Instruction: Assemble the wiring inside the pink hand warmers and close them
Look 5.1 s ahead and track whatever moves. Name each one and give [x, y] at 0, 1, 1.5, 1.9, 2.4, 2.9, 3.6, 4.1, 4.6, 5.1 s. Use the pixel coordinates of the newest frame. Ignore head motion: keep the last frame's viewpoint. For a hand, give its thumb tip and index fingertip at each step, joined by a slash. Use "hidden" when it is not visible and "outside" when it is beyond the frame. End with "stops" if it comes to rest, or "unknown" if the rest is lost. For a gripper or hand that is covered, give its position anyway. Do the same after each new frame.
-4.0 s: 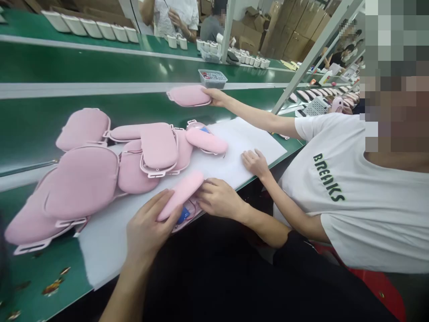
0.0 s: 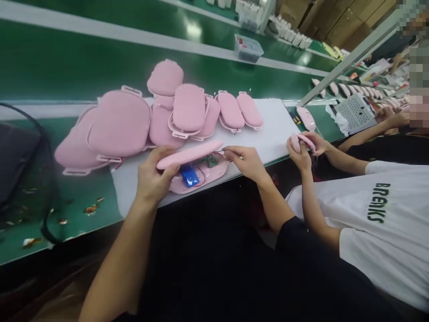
right hand: [222, 155]/[216, 158] [203, 176]/[201, 174] unknown

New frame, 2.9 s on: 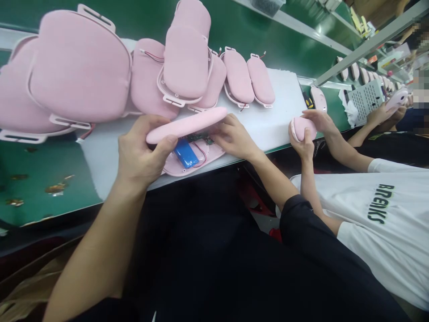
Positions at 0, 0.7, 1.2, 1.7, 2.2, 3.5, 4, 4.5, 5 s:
pink hand warmer: [190, 141] [189, 141] [189, 140] [190, 140] [188, 140] [185, 139] [182, 150] [196, 145] [196, 139]
left hand: [171, 131]/[167, 123] [177, 135]/[173, 123] [174, 130]/[171, 123] [178, 136]/[174, 123] [177, 135]/[173, 122] [171, 129]/[168, 121] [171, 137]/[169, 126] [190, 139]/[179, 125] [186, 131]/[177, 121]
right hand: [211, 134]/[207, 132] [215, 134]/[212, 136] [215, 135]/[214, 135] [214, 134]/[215, 134] [217, 136]/[214, 138] [211, 136]/[208, 135] [183, 137]/[183, 144] [221, 146]/[220, 150] [214, 135]/[211, 134]

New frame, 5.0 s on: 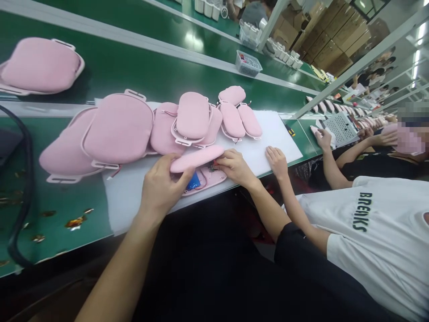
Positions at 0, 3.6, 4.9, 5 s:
pink hand warmer: [198, 170] [294, 152] stops
pink hand warmer: [42, 65] [193, 181] [183, 166] [187, 166]
right hand: [212, 164]/[209, 164] [215, 180]/[213, 175] [192, 181]/[187, 183] [191, 182]/[184, 185]

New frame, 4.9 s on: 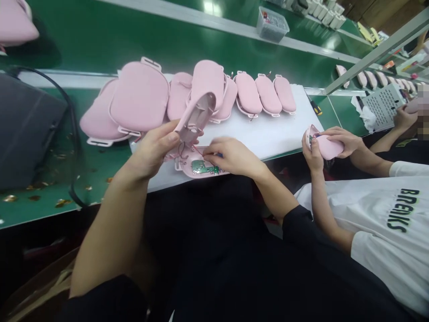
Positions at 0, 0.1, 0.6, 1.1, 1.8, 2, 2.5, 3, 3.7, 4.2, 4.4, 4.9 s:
pink hand warmer: [199, 141] [202, 142] [204, 142] [205, 142] [209, 141] [211, 142] [213, 144] [206, 143] [206, 143] [203, 141] stops
left hand: [182, 136]/[198, 128] [189, 139]/[199, 128] [199, 142]/[210, 126] [200, 145]/[212, 129] [201, 146]/[213, 130] [203, 149]/[215, 131] [208, 157]/[219, 137] [201, 153]/[214, 134] [196, 154]/[208, 127] [191, 147]/[206, 127] stops
right hand: [207, 155]/[202, 157] [206, 157]/[200, 159] [203, 158]/[200, 162] [204, 160]/[201, 161] [209, 156]/[204, 158] [209, 157]/[204, 160] [208, 156]/[201, 161] [214, 162]/[202, 163] [209, 170]/[210, 173] [207, 161]/[204, 163] [211, 163]/[207, 164] [207, 160]/[206, 160]

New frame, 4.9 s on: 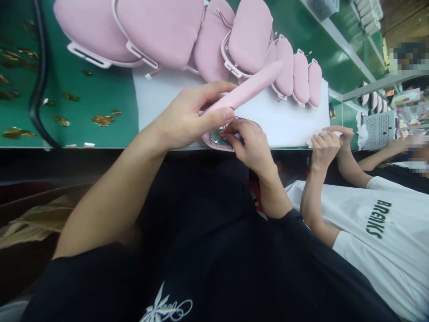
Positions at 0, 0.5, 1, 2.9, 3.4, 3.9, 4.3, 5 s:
pink hand warmer: [237, 107] [241, 108] [233, 106] [337, 136] stops
pink hand warmer: hidden hidden hidden outside [243, 68] [239, 133] [235, 118] [242, 114]
left hand: [239, 111]/[243, 91] [237, 112]/[243, 92] [221, 99]/[236, 91] [279, 113]/[287, 79] unknown

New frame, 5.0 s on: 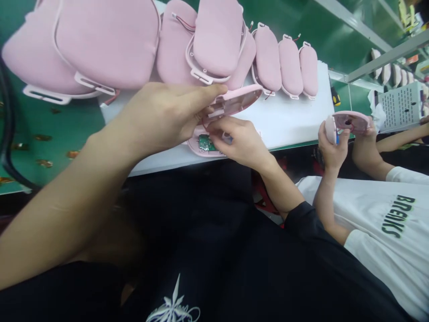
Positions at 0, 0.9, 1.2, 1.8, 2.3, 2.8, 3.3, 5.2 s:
pink hand warmer: [225, 121] [230, 123] [217, 115] [224, 113] [225, 120] [224, 120] [225, 119] [268, 126]
left hand: [208, 103]/[211, 91] [216, 114]/[231, 97] [208, 96]/[220, 80] unknown
right hand: [213, 134]/[202, 133] [210, 136]/[204, 136] [208, 135]/[206, 134] [188, 143]/[181, 140] [219, 143]/[215, 144] [215, 140]/[212, 139] [219, 137]/[219, 136] [284, 139]/[286, 127]

